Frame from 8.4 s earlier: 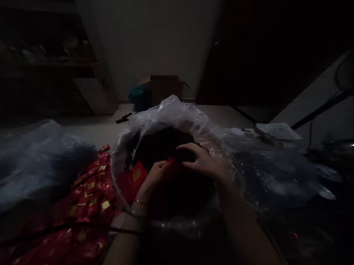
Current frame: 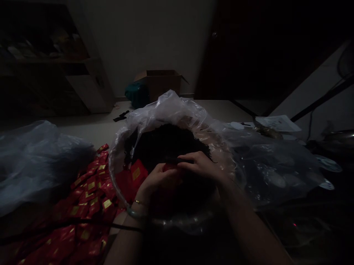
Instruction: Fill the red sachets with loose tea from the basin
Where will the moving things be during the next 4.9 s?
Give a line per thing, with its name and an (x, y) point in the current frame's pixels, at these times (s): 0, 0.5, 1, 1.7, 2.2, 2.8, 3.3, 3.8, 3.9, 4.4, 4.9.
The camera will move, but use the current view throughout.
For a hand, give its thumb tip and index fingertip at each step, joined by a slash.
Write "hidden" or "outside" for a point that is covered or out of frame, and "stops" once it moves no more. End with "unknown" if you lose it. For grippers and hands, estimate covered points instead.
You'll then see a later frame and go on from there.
red sachet with gold label: (170, 177) (170, 177) (170, 177) (171, 176) (168, 173) (170, 173) (172, 172) (164, 171) (164, 169) (159, 161) hidden
dark handheld heat sealer: (183, 160) (180, 158) (180, 157) (180, 157) (189, 156) (203, 181) (203, 181) hidden hidden hidden hidden
left hand: (179, 170)/(181, 167) (166, 157)/(181, 168) unknown
right hand: (178, 165)/(174, 160) (178, 161)/(174, 160) (179, 161)/(176, 160) (178, 160)/(175, 160) (186, 164)/(183, 160) (170, 160)/(171, 160) (173, 157)/(173, 159) (166, 175)/(165, 170) (167, 170)/(166, 168) (164, 164)/(165, 162) (159, 170)/(153, 153)

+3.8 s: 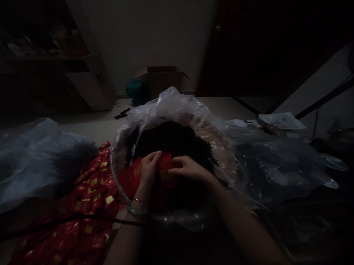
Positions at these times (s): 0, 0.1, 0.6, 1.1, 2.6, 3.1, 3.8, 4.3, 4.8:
red sachet with gold label: (165, 169) (166, 167) (160, 159) hidden hidden hidden hidden hidden hidden
red sachet with gold label: hidden hidden hidden (143, 173) (143, 171) (170, 162) (169, 164) (167, 169) (172, 169)
left hand: (162, 151)/(163, 153) (160, 150)/(162, 151) (137, 147)/(147, 144) (143, 163)/(142, 164) (145, 158)/(147, 160) (167, 160)/(170, 158) (169, 158)/(171, 167) (167, 160)/(168, 162) (173, 172)/(175, 158)
right hand: (167, 172)/(166, 168) (168, 168)/(167, 165) (166, 161)/(166, 160) (160, 168)/(154, 151) (166, 161)/(162, 155) (173, 155)/(171, 143) (171, 161)/(172, 165) (165, 173)/(168, 173) (170, 181)/(167, 181)

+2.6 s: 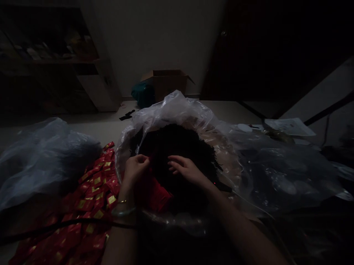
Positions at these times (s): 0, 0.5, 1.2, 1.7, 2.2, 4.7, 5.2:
red sachet with gold label: (146, 172) (173, 164) (173, 166) (171, 171) (175, 171) (167, 166) (169, 167)
left hand: (149, 159)/(150, 161) (171, 162)/(174, 160) (173, 160)/(174, 169) (170, 162)/(172, 164) (177, 174)/(179, 160) (165, 153)/(166, 164) (168, 154)/(169, 161)
right hand: (169, 163)/(166, 157) (177, 157)/(175, 145) (175, 163)/(175, 167) (169, 175)/(171, 175) (173, 183)/(171, 183) (187, 153)/(183, 146) (175, 150)/(173, 135)

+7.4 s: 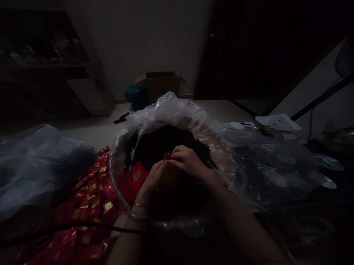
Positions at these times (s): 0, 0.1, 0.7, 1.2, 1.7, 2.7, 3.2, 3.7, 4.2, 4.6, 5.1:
left hand: (171, 160)/(175, 162) (169, 158)/(174, 163) (165, 157)/(169, 161) (167, 160)/(168, 168) (164, 157)/(163, 168) (177, 172)/(171, 150) (178, 174)/(175, 156) (180, 180)/(176, 172) (178, 173)/(175, 164) (164, 159)/(167, 165) (172, 164)/(170, 163)
right hand: (167, 162)/(168, 163) (167, 161)/(168, 162) (169, 163)/(165, 159) (168, 162)/(169, 163) (167, 158)/(168, 155) (169, 165)/(168, 163) (171, 160)/(170, 162) (173, 158)/(171, 161) (173, 156)/(169, 151) (168, 157)/(171, 156) (168, 161)/(169, 158)

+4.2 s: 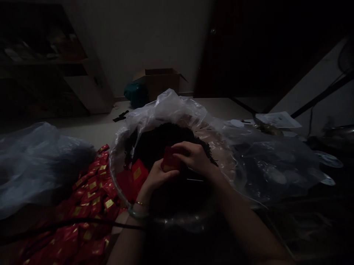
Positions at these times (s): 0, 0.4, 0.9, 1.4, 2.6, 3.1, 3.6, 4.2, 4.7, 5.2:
red sachet with gold label: (171, 163) (169, 166) (166, 166) (165, 165) (168, 172) (164, 170) (161, 166) (161, 169) (172, 174) (175, 177)
dark handheld heat sealer: (200, 180) (200, 180) (200, 180) (200, 180) (200, 180) (200, 180) (200, 171) (203, 174) (188, 162) (180, 162)
left hand: (179, 171)/(176, 162) (164, 156)/(167, 163) (172, 161)/(170, 161) (167, 157)/(168, 155) (167, 157)/(170, 162) (172, 163)/(175, 158) (169, 158)/(171, 153) (167, 158)/(170, 152) (182, 174)/(183, 174) (185, 183)/(186, 178)
right hand: (174, 154)/(170, 149) (169, 155)/(172, 154) (168, 159)/(170, 156) (167, 157)/(170, 153) (170, 159)/(171, 158) (177, 164)/(175, 156) (200, 173)/(195, 163) (204, 178)/(195, 160) (181, 172)/(179, 159) (174, 168)/(172, 164)

